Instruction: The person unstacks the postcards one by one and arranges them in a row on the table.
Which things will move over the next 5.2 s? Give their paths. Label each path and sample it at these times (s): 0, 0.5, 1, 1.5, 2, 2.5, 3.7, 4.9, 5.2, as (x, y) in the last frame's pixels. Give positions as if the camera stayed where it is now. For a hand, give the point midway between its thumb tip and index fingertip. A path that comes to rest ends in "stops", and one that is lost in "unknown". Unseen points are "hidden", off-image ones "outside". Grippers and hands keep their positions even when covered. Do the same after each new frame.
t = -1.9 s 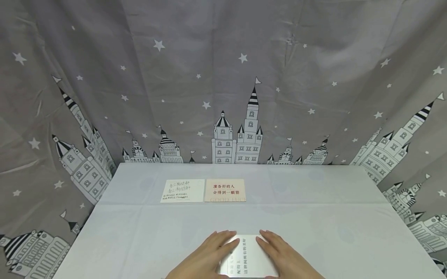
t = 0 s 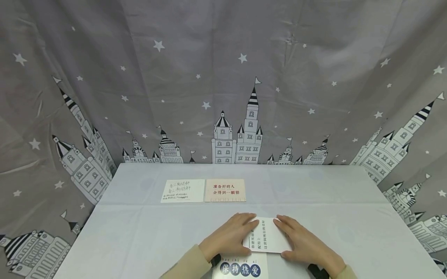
white postcard with vertical dark text: (267, 235) (271, 227) (273, 219) (273, 214) (273, 208) (274, 203) (271, 194) stops
left hand: (247, 234) (250, 227) (252, 220) (253, 215) (254, 209) (253, 204) (251, 195) (249, 192) unknown
right hand: (269, 235) (272, 227) (274, 220) (275, 214) (275, 209) (274, 203) (271, 194) (270, 191) (270, 191)

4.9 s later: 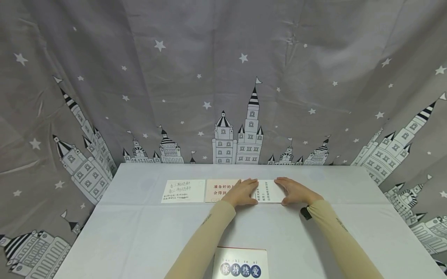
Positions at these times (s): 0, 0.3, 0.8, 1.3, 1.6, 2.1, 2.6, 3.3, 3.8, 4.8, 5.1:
right hand: (270, 191) (270, 191) (271, 191) (270, 191) (268, 193) (266, 196) (263, 201) (259, 210) (257, 217) (247, 254) (242, 264)

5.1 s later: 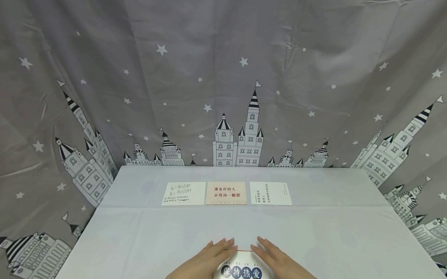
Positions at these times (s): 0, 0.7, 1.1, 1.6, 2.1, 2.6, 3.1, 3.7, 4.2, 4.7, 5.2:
white postcard with four blue circles: (242, 273) (241, 273) (241, 273) (241, 273) (239, 270) (234, 265) (227, 261) (216, 255) (203, 245) (194, 240) (185, 237)
left hand: (228, 267) (228, 272) (229, 272) (228, 271) (226, 270) (222, 268) (214, 264) (199, 258) (186, 248) (177, 242) (166, 240)
right hand: (243, 266) (239, 276) (240, 276) (241, 275) (241, 273) (237, 270) (230, 266) (221, 257) (211, 246) (201, 239) (191, 236)

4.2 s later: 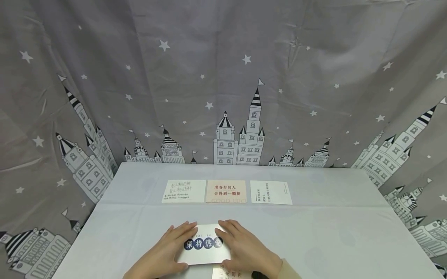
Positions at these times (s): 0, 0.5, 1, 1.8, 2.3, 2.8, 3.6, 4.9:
white postcard with four blue circles: (203, 243) (194, 238) (185, 234) (170, 231) (161, 227) stops
left hand: (186, 246) (177, 240) (166, 237) (152, 234) (144, 230) (141, 228) (142, 230) (175, 232)
right hand: (211, 244) (201, 237) (191, 234) (176, 231) (168, 229) (164, 229) (164, 229) (200, 228)

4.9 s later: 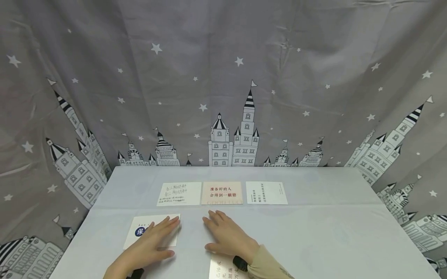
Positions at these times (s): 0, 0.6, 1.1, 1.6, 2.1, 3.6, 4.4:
pink postcard with vertical red text: (236, 273) (236, 273) (236, 273) (236, 273) (236, 273) (232, 271) (226, 260)
left hand: (170, 235) (188, 243) (202, 253) (217, 268) (220, 270) (220, 269) (210, 261)
right hand: (196, 231) (213, 234) (226, 241) (234, 252) (235, 267) (236, 271) (228, 260)

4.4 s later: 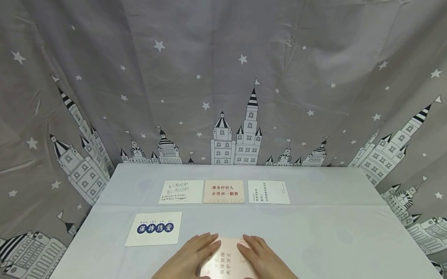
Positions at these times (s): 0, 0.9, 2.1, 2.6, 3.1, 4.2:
pink postcard with vertical red text: (228, 259) (219, 248) (210, 236) (208, 232) (206, 229) (205, 224)
left hand: (212, 260) (200, 250) (191, 239) (190, 235) (188, 232) (188, 226)
right hand: (229, 259) (222, 249) (214, 236) (212, 233) (210, 229) (207, 225)

